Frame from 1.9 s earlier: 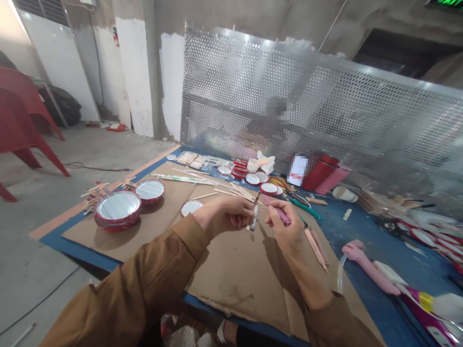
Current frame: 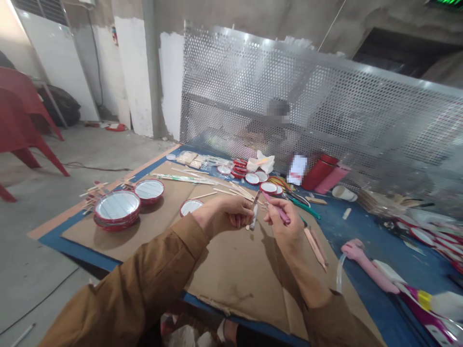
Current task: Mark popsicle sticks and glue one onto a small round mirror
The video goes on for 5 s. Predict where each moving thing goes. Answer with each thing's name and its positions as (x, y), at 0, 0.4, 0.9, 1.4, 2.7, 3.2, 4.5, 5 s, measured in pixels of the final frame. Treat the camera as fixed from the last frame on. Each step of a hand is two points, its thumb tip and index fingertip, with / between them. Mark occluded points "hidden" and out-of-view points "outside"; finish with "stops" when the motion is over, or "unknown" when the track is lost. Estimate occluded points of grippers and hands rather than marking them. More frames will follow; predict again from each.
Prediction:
dark pink pen: (278, 211) (277, 211) (277, 211) (278, 211) (277, 211) (278, 210) (268, 212) (268, 212)
left hand: (255, 218)/(251, 223) (254, 218)/(251, 222) (254, 219)/(251, 222) (255, 220)/(251, 223) (253, 218)/(252, 223) (252, 218)/(248, 220) (250, 211)/(246, 212) (246, 213)/(242, 215)
right hand: (271, 206)/(269, 203) (270, 206)/(269, 204) (268, 206)/(267, 205) (271, 206)/(269, 205) (268, 206)/(267, 205) (272, 208)/(271, 203) (276, 209)/(271, 210) (247, 222)/(246, 218)

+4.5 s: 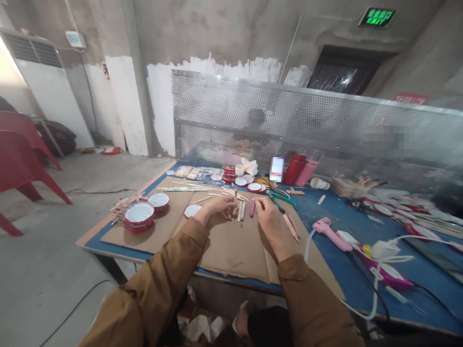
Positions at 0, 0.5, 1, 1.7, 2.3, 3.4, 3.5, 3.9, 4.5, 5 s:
peach craft knife: (289, 227) (289, 227) (289, 227) (289, 227) (289, 227) (289, 227) (289, 227) (289, 227) (289, 230) (280, 218)
slim peach pen: (294, 227) (294, 227) (294, 227) (294, 227) (294, 227) (294, 227) hidden hidden hidden (264, 208)
right hand: (257, 201)/(254, 203) (237, 215)/(236, 212) (239, 214)/(238, 215) (235, 223)/(233, 226) (230, 220)/(231, 225) (259, 230)/(258, 238) (283, 226)/(282, 233) (288, 220)/(299, 230) (292, 234)/(292, 234) (267, 208)/(267, 210)

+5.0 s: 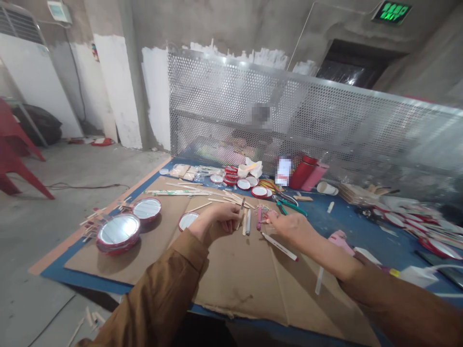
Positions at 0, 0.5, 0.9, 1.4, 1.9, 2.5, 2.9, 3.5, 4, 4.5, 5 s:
dark pink pen: (259, 218) (259, 218) (259, 218) (259, 218) (259, 218) (259, 218) (259, 218) (259, 218) (259, 218) (260, 214) (271, 225)
white marker with red end: (279, 246) (279, 246) (279, 246) (279, 246) (279, 246) (279, 246) (279, 246) (279, 236) (283, 233) stops
peach craft knife: (294, 235) (286, 220) (292, 221) (303, 231) (313, 241) stops
right hand: (277, 219)/(276, 222) (271, 213)/(265, 206) (283, 207)/(283, 216) (296, 222)/(288, 220) (268, 219)/(267, 218) (277, 225)/(272, 226) (271, 224)/(280, 233) (275, 233)/(281, 241) (279, 230)/(283, 231) (259, 215)/(265, 222) (277, 235)/(274, 228)

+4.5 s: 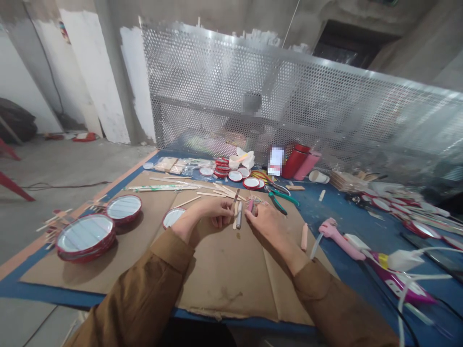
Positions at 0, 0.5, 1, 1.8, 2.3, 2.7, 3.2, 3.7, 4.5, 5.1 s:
dark pink pen: (250, 207) (262, 217) (271, 225) (272, 228) stops
right hand: (249, 207)/(256, 214) (268, 227)/(265, 219) (276, 236)/(276, 233) (272, 214)/(280, 226) (308, 208)/(310, 234) (313, 203)/(309, 215) (279, 209)/(277, 218) (280, 207)/(279, 217) (274, 207)/(274, 222) (278, 206)/(278, 213)

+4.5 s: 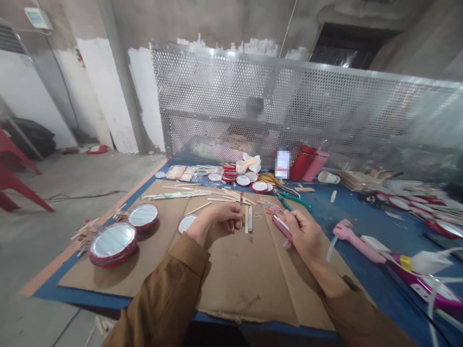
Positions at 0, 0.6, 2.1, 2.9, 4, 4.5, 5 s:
dark pink pen: (282, 229) (282, 229) hidden (262, 212) stops
right hand: (285, 210)/(287, 225) (290, 209)/(290, 216) unknown

